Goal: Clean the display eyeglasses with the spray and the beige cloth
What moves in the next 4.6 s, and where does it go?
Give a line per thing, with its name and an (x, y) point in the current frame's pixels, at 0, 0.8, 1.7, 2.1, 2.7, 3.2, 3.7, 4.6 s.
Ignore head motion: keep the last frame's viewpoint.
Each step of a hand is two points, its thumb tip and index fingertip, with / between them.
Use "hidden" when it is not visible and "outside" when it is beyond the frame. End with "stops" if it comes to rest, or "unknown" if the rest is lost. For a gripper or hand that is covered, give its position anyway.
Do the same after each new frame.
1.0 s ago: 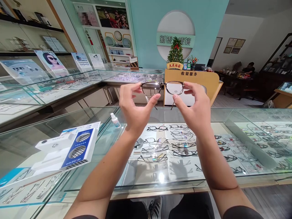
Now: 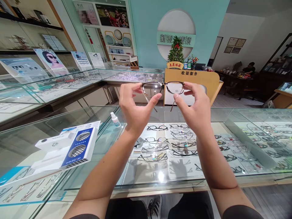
left hand: (162, 96)/(143, 87) (161, 96)/(144, 85) (158, 93)/(146, 86) (160, 95)/(143, 86) (157, 99)/(138, 79) (155, 101)/(134, 78) (158, 100)/(137, 79) (159, 103)/(146, 79)
right hand: (175, 96)/(180, 86) (175, 96)/(180, 85) (174, 95)/(183, 83) (173, 95)/(181, 85) (180, 93)/(183, 78) (189, 87)/(184, 80) (190, 83)/(187, 84) (184, 89)/(182, 87)

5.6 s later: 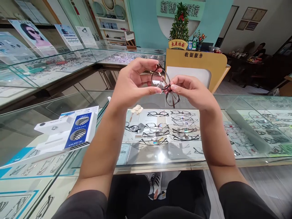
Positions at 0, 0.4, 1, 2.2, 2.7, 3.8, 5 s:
tortoiseshell eyeglasses: (166, 87) (173, 84) (163, 100) (124, 131) stops
black-framed eyeglasses: (158, 114) (158, 114) hidden (159, 115) (158, 115) (165, 104) (162, 101)
left hand: (164, 99)/(158, 66) (157, 77)/(140, 62) (167, 105)/(165, 107) (161, 119)/(159, 119) (162, 117)/(160, 121) (166, 106)/(165, 105) (162, 104)/(161, 106)
right hand: (171, 87)/(169, 91) (172, 82)/(174, 86) (166, 108)/(162, 106) (172, 104)/(182, 113) (170, 105)/(180, 114) (165, 106)/(167, 109) (170, 106)/(165, 102)

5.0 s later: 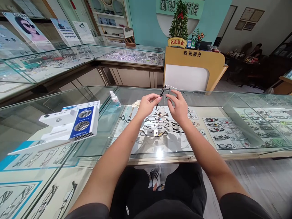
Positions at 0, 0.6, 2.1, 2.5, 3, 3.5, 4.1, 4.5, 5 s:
black-framed eyeglasses: (162, 95) (151, 89) (168, 96) (170, 95) (167, 96) (162, 100) (159, 102) (164, 96) (166, 95)
small white spray bottle: (115, 99) (115, 99) (115, 99) (110, 92) (143, 95) (144, 100) (147, 101) (150, 102) (149, 99)
left hand: (162, 98)/(161, 100) (153, 90)/(152, 92) (130, 103)/(123, 97) (123, 95)/(118, 90) (143, 87)/(147, 93) (139, 85)/(148, 103) (151, 92)/(150, 105) (154, 95)/(151, 107) (151, 92)/(150, 102)
right hand: (169, 100)/(165, 96) (169, 102)/(167, 103) (164, 103)/(163, 98) (166, 102)/(165, 98) (166, 101)/(164, 99) (163, 104)/(158, 103) (161, 105)/(155, 106) (166, 99)/(160, 97) (168, 98)/(162, 96)

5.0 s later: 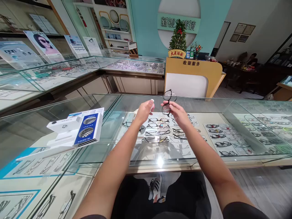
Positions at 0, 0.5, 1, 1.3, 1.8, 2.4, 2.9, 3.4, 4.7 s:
black-framed eyeglasses: (167, 102) (167, 103) (167, 103) (167, 103) (167, 103) (167, 103) (166, 104) (163, 108) (162, 109)
small white spray bottle: (151, 106) (124, 99) (121, 106) (121, 107) stops
beige cleaning cloth: (136, 112) (136, 112) (136, 112) (136, 112) (142, 110) (141, 107) (150, 106) (158, 105) (162, 104)
left hand: (153, 99)/(152, 109) (129, 103)/(127, 101) (127, 110)/(123, 106) (127, 109)/(118, 104) (149, 111)/(148, 113) (142, 106)/(139, 101) (148, 103)/(149, 102) (152, 100)/(157, 102) (162, 104)/(160, 108)
right hand: (169, 105)/(164, 103) (169, 105)/(164, 103) (168, 106)/(164, 104) (168, 106)/(164, 104) (168, 106)/(164, 104) (168, 105)/(163, 104) (167, 106)/(162, 105) (163, 109)/(160, 111) (163, 110)/(160, 115)

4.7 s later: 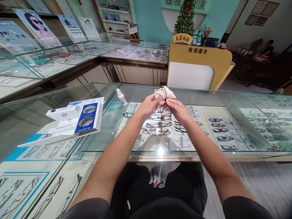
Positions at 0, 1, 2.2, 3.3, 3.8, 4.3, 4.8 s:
black-framed eyeglasses: (163, 100) (162, 103) (167, 101) (170, 94) stops
beige cleaning cloth: (164, 94) (160, 96) (161, 94) (166, 103) stops
left hand: (165, 95)/(161, 99) (163, 92)/(163, 99) (155, 85)/(164, 91) (172, 101)/(170, 102) (176, 105)/(172, 98) (173, 105)/(173, 104) (168, 95)/(171, 98)
right hand: (165, 101)/(161, 106) (162, 104)/(158, 112) (168, 98)/(165, 106) (171, 96)/(164, 98) (172, 95)/(165, 98) (174, 94)/(168, 97) (171, 95)/(165, 98)

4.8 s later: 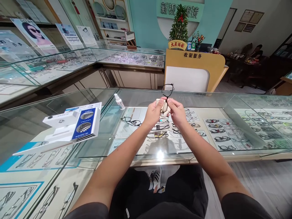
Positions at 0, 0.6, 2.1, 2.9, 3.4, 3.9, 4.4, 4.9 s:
black-framed eyeglasses: (166, 98) (166, 100) (172, 95) (170, 105) (170, 79) (171, 51) (168, 56) (166, 57)
beige cleaning cloth: (164, 107) (163, 108) (138, 104) (132, 110) hidden hidden hidden hidden
left hand: (164, 99)/(168, 101) (165, 99)/(167, 101) (137, 104)/(137, 102) (167, 109)/(159, 92) (165, 86)/(148, 70) (165, 64)/(144, 48) (162, 64)/(145, 49) (161, 66)/(141, 47)
right hand: (167, 99)/(162, 101) (166, 101)/(162, 104) (175, 97)/(173, 100) (172, 105)/(170, 110) (179, 84)/(187, 64) (180, 62)/(197, 44) (176, 66)/(187, 54) (175, 67)/(181, 59)

